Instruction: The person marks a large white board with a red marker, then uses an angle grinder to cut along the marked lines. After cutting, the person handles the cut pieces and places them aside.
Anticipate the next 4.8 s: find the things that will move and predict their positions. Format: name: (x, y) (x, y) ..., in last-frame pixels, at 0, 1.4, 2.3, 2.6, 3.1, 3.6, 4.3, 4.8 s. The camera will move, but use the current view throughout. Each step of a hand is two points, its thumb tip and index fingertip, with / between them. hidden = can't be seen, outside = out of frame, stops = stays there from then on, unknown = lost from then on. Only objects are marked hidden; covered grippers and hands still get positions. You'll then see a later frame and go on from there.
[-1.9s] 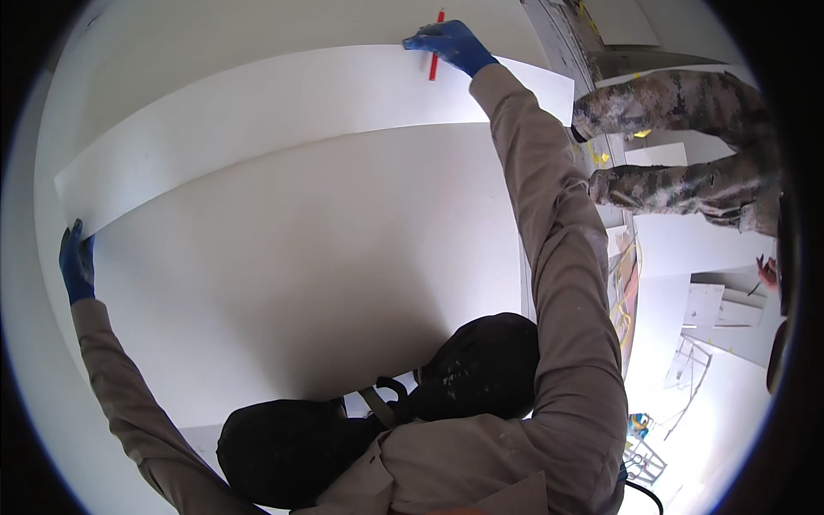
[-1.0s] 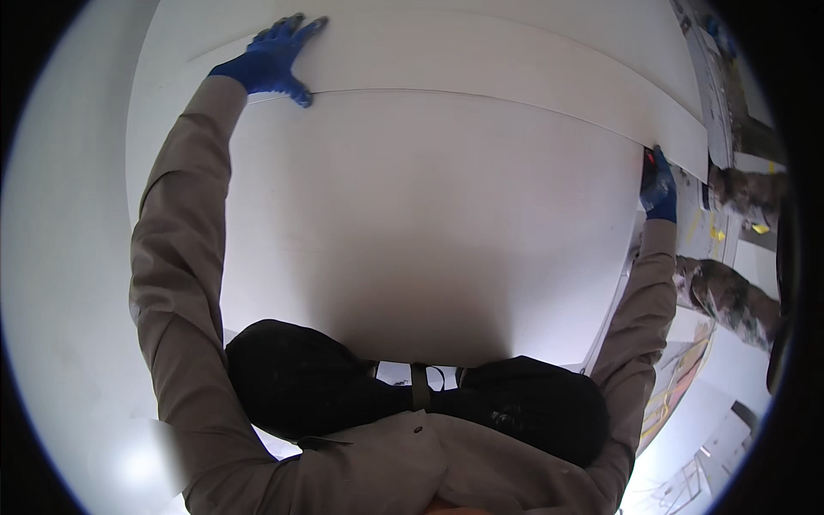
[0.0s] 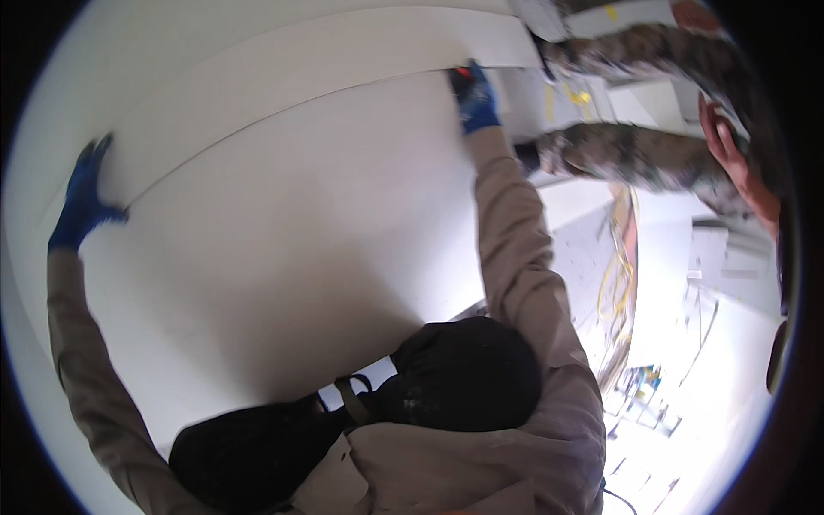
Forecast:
long narrow white board strip: (303, 62) (256, 79) (213, 70) (233, 60) (306, 67) (308, 78) (337, 100) (406, 325)
red marker pencil: (463, 73) (431, 100) (147, 189) (234, 142) (341, 121) (365, 116) (501, 100) (583, 306)
left hand: (117, 215)/(110, 133) (126, 170)/(119, 93) (94, 121)/(83, 87) (82, 121)/(75, 99) (120, 149)/(115, 119) (199, 99)/(180, 72) (246, 122)/(217, 82) (272, 384)/(259, 363)
right hand: (474, 66)/(467, 67) (400, 108)/(385, 118) (148, 196)/(126, 184) (220, 160)/(199, 146) (350, 124)/(333, 107) (369, 121)/(356, 106) (484, 88)/(475, 84) (557, 283)/(548, 269)

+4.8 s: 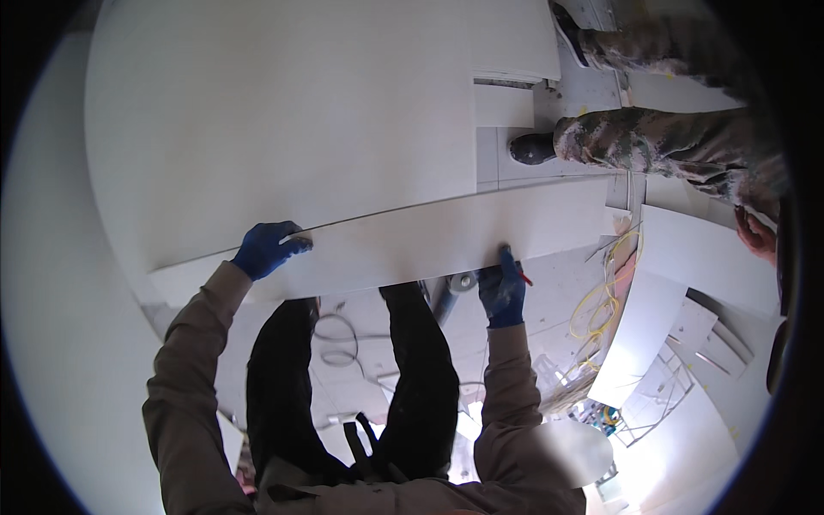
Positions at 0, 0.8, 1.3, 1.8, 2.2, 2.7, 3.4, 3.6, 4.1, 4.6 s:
long narrow white board strip: (399, 245) (289, 366) (288, 411) (294, 387) stops
red marker pencil: (521, 276) (404, 390) (342, 413) (326, 413) (311, 432) (365, 448) (319, 416) (253, 349) (352, 479) (304, 499)
corded angle grinder: (453, 294) (453, 294) (453, 294) (453, 294) (453, 294) (462, 277) (472, 418) (466, 457) (384, 503) outside
left hand: (304, 250)/(299, 236) (264, 418)/(275, 423) (290, 433)/(300, 435) (315, 430)/(311, 418) (320, 431)/(323, 420) (374, 447)/(378, 441) (323, 418)/(321, 407) (247, 353)/(245, 341) (354, 490)/(359, 465) outside/(326, 486)
right hand: (506, 251)/(505, 240) (388, 403)/(381, 393) (340, 437)/(336, 425) (339, 435)/(335, 428) (382, 386)/(383, 385) (445, 288)/(465, 282) (471, 435)/(481, 416) (464, 473)/(469, 449) outside/(394, 489) outside/(341, 499)

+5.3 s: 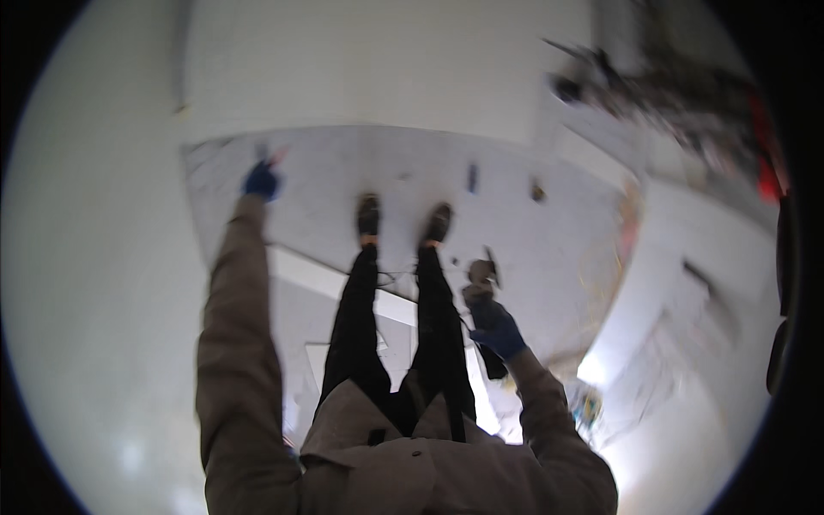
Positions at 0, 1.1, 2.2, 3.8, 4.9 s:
red marker pencil: (276, 161) (450, 200) (351, 340) (189, 140) (193, 300)
corded angle grinder: (485, 313) (524, 342) (324, 348) (212, 214) (275, 268)
large white board: (380, 58) (380, 58) (380, 58) (328, 96) outside
left hand: (273, 168)/(261, 133) (451, 209)/(448, 211) (370, 341)/(353, 301) (197, 142)/(198, 147) (199, 330)/(234, 281)
right hand: (466, 333)/(473, 304) (485, 363)/(490, 343) (401, 352)/(388, 315) (234, 316)/(244, 296) (251, 284)/(255, 254)

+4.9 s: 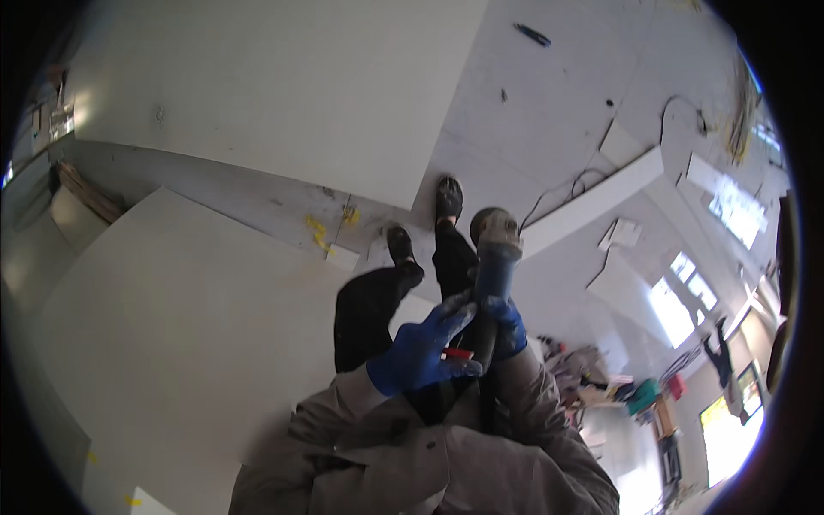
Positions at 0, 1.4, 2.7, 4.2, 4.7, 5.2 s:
red marker pencil: (456, 354) (320, 365) (273, 324) (284, 308) (319, 306) (315, 313)
corded angle grinder: (493, 274) (389, 374) (344, 314) (348, 322) (364, 307) (366, 305)
left hand: (478, 371)/(475, 310) (310, 378)/(350, 355) (272, 337)/(300, 308) (278, 327)/(296, 313) (324, 318)/(350, 293) (307, 308)/(332, 287)
right hand: (490, 299)/(474, 272) (372, 377)/(394, 353) (319, 320)/(346, 302) (335, 322)/(354, 305) (385, 312)/(390, 285) (372, 303)/(375, 288)

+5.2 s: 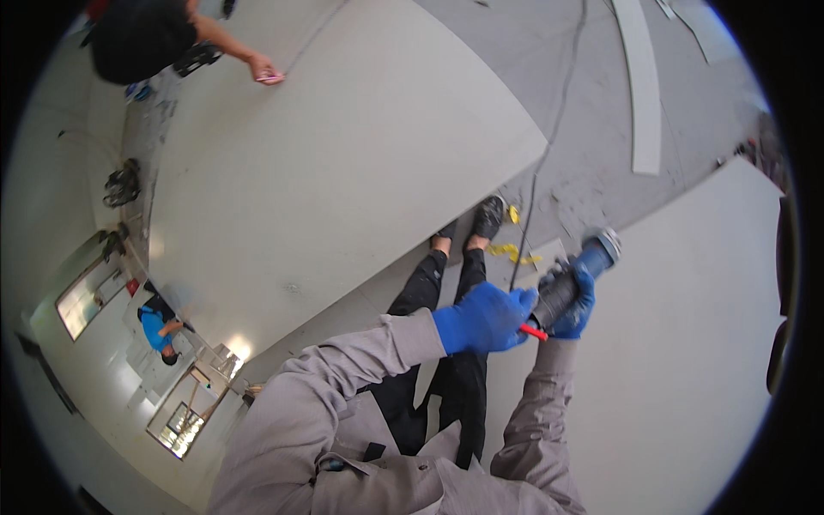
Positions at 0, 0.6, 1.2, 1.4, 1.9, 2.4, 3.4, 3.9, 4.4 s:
red marker pencil: (532, 331) (551, 313) (474, 249) (465, 237) (478, 213) (412, 132) (496, 125) stops
corded angle grinder: (575, 277) (618, 255) (495, 235) (491, 225) (543, 254) (502, 146) (507, 131) (506, 131) (501, 135)
left hand: (520, 333)/(528, 289) (547, 318)/(554, 285) (498, 264)/(492, 261) (486, 245)/(485, 238) (485, 187)/(498, 194) (428, 136)/(428, 120) (505, 147)/(493, 136) (504, 148)/(490, 133) (499, 151)/(484, 136)
right hand: (580, 270)/(571, 255) (588, 263)/(606, 250) (483, 268)/(517, 238) (474, 252)/(508, 228) (512, 255)/(535, 246) (479, 146)/(512, 152) (474, 138)/(506, 146) (472, 139)/(504, 146) (468, 142)/(500, 150)

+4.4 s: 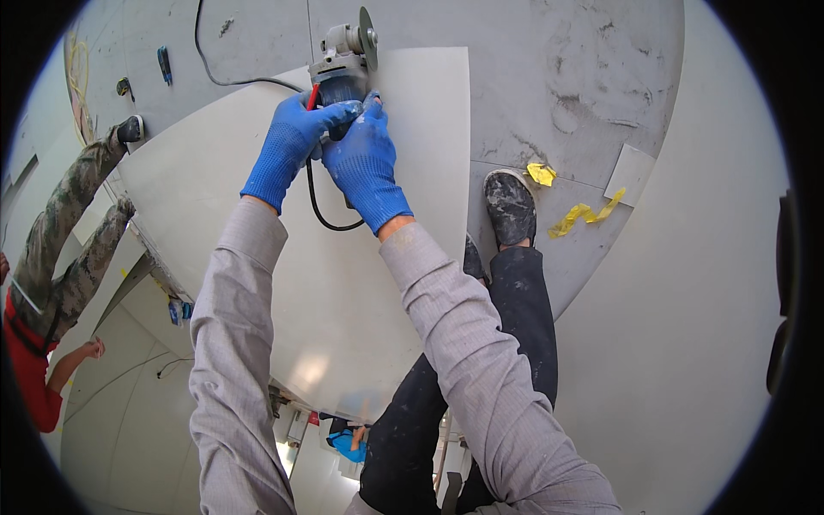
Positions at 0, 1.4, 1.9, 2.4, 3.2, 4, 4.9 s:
red marker pencil: (314, 98) (325, 151) (327, 172) (329, 193) (331, 213) (327, 225) (261, 112)
corded angle grinder: (342, 84) (351, 138) (351, 157) (353, 178) (354, 195) (350, 205) (292, 93)
left hand: (355, 104)/(334, 110) (361, 158)/(348, 154) (362, 182)/(349, 173) (364, 202)/(353, 189) (364, 221)/(354, 206) (360, 232)/(349, 215) (300, 114)/(291, 120)
right hand: (326, 141)/(378, 93) (334, 184)/(383, 142) (335, 202)/(382, 160) (336, 217)/(384, 177) (338, 236)/(382, 198) (336, 245)/(377, 205) (286, 166)/(331, 99)

